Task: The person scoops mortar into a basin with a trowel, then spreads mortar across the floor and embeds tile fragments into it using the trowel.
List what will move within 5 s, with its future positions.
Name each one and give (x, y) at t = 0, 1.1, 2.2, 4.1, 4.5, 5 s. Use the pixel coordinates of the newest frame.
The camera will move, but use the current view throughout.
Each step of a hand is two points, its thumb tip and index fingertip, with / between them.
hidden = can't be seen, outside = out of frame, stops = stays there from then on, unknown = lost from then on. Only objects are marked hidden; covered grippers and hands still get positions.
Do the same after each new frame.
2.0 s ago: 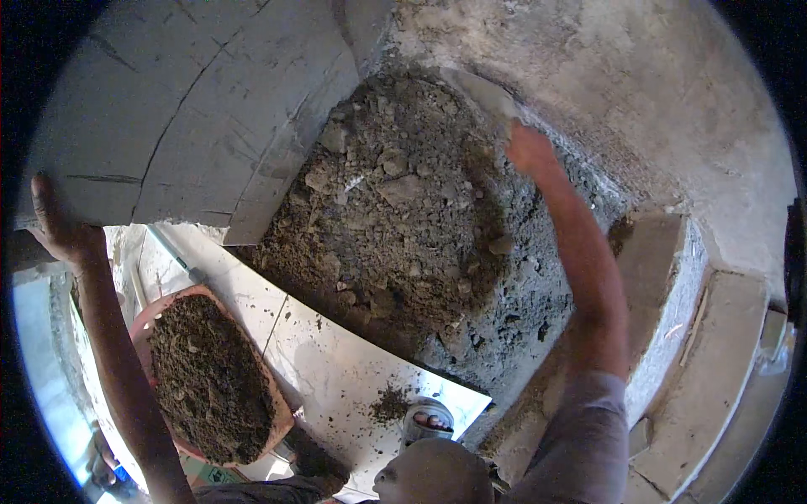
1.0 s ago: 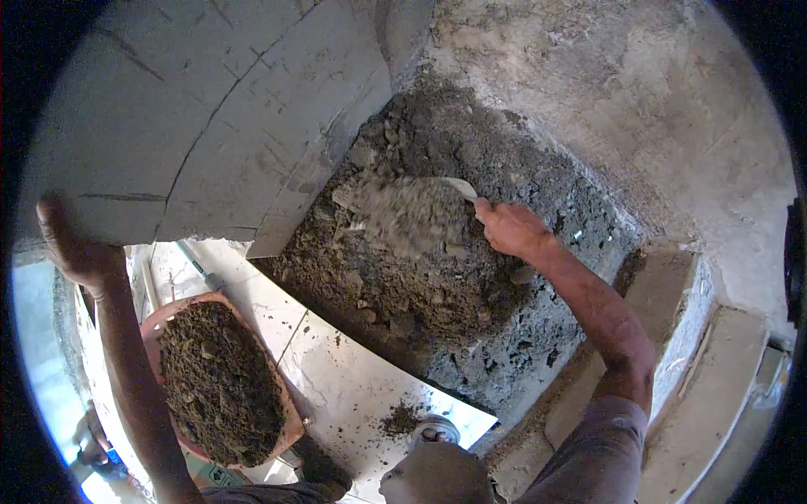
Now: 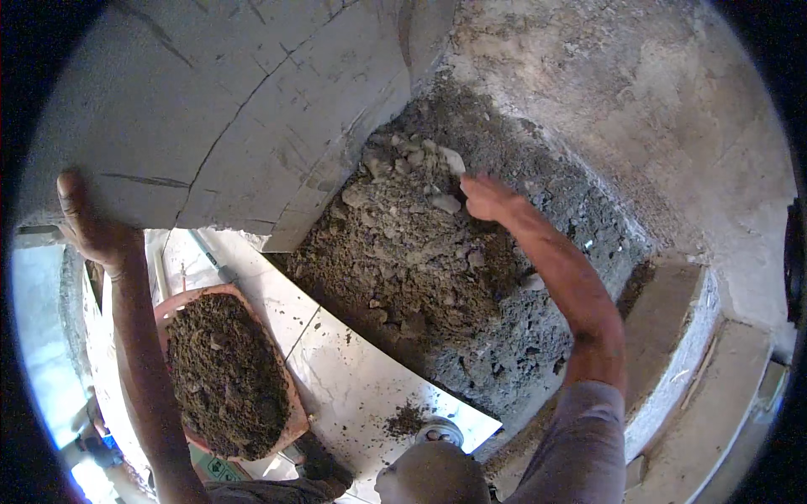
steel trowel with wooden handle: (453, 163) (460, 129) (549, 167) (564, 211) (591, 224) (504, 269)
left hand: (69, 183)/(81, 159) (71, 176)/(77, 151) (96, 176)/(78, 163) (84, 160)/(77, 145) (91, 151)/(84, 142) (86, 151)/(69, 153)
right hand: (474, 198)/(471, 182) (478, 168)/(478, 154) (566, 222)/(565, 207) (571, 266)/(574, 256) (581, 261)/(591, 251) (514, 314)/(519, 292)

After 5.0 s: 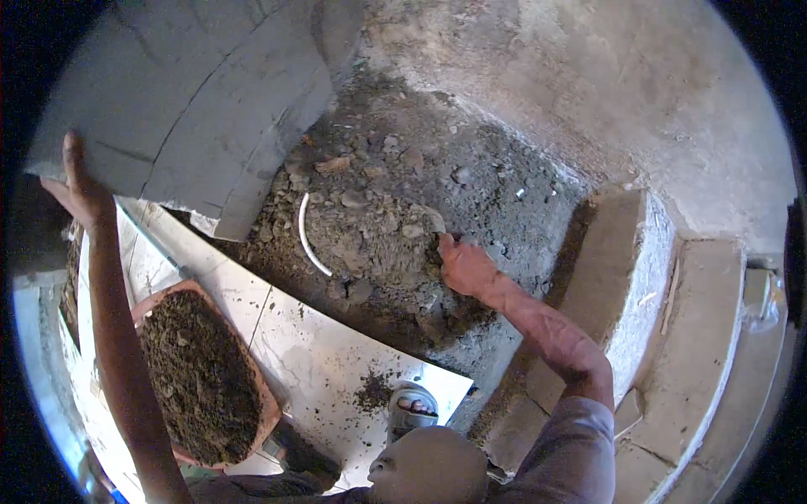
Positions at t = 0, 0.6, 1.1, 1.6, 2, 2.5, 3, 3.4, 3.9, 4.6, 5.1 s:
steel trowel with wooden handle: (435, 222) (436, 190) (451, 110) (386, 121) (360, 166) (472, 205) (462, 207) (449, 190) (466, 178) (485, 185) (482, 181)
right hand: (454, 263)/(454, 242) (461, 233)/(460, 213) (457, 159)/(462, 147) (429, 159)/(432, 147) (403, 196)/(403, 184) (484, 220)/(493, 229) (471, 224)/(480, 227) (453, 209)/(461, 215) (470, 206)/(483, 206) (345, 155)/(342, 140) (496, 204)/(510, 189)

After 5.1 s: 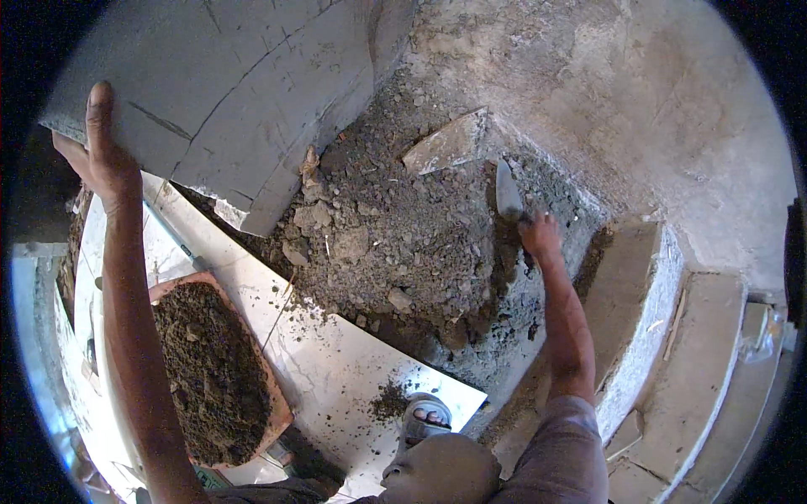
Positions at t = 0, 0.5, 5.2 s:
steel trowel with wooden handle: (511, 199) (514, 205) (546, 251)
left hand: (109, 86)/(76, 100) (112, 84)/(78, 92) (95, 95)/(60, 149)
right hand: (521, 223)/(535, 209) (405, 168)/(398, 163) (537, 288)/(541, 283)

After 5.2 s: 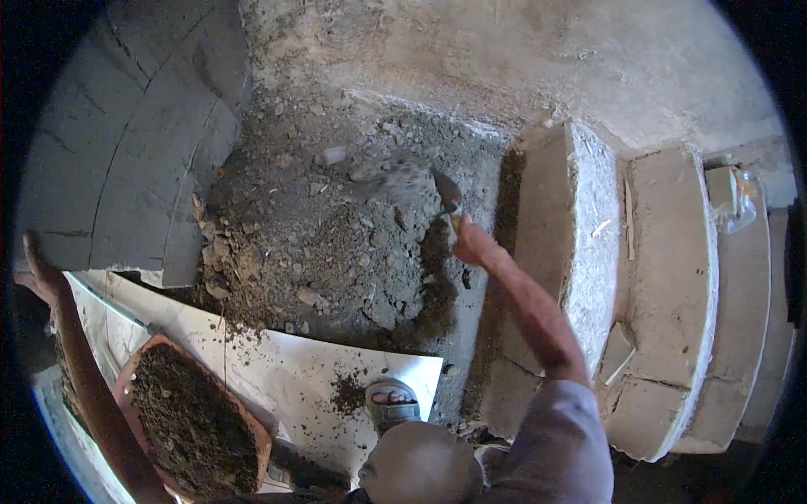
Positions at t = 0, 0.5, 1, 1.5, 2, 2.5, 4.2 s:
steel trowel with wooden handle: (448, 197) (430, 201) (438, 179) (482, 160) (471, 196) (471, 218) (402, 269)
right hand: (459, 236)/(462, 229) (458, 256)/(465, 236) (463, 232)/(471, 214) (479, 231)/(489, 215) (474, 239)/(487, 229) (450, 242)/(449, 244) (409, 309)/(412, 302)

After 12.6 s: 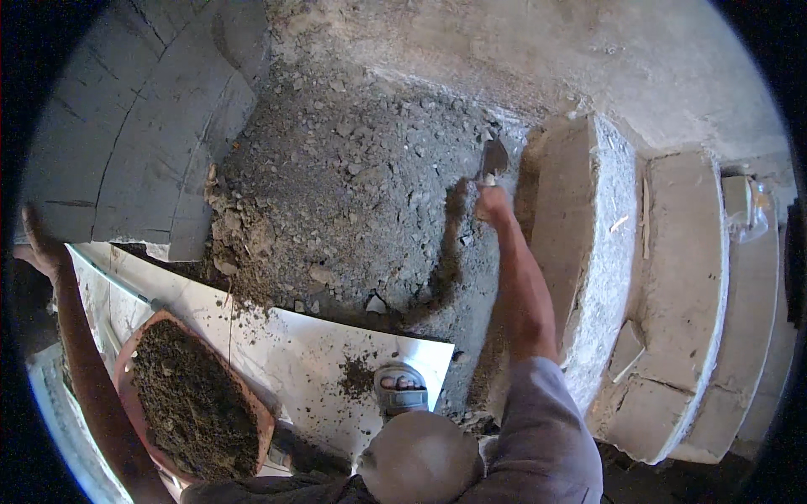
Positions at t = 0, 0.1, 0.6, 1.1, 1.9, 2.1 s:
steel trowel with wooden handle: (493, 161) (461, 162) (425, 170) (447, 170) (425, 234) (401, 239)
right hand: (461, 201)/(467, 198) (452, 204)/(457, 199) (428, 210)/(434, 200) (445, 215)/(447, 213) (433, 267)/(432, 251) (411, 270)/(410, 252)

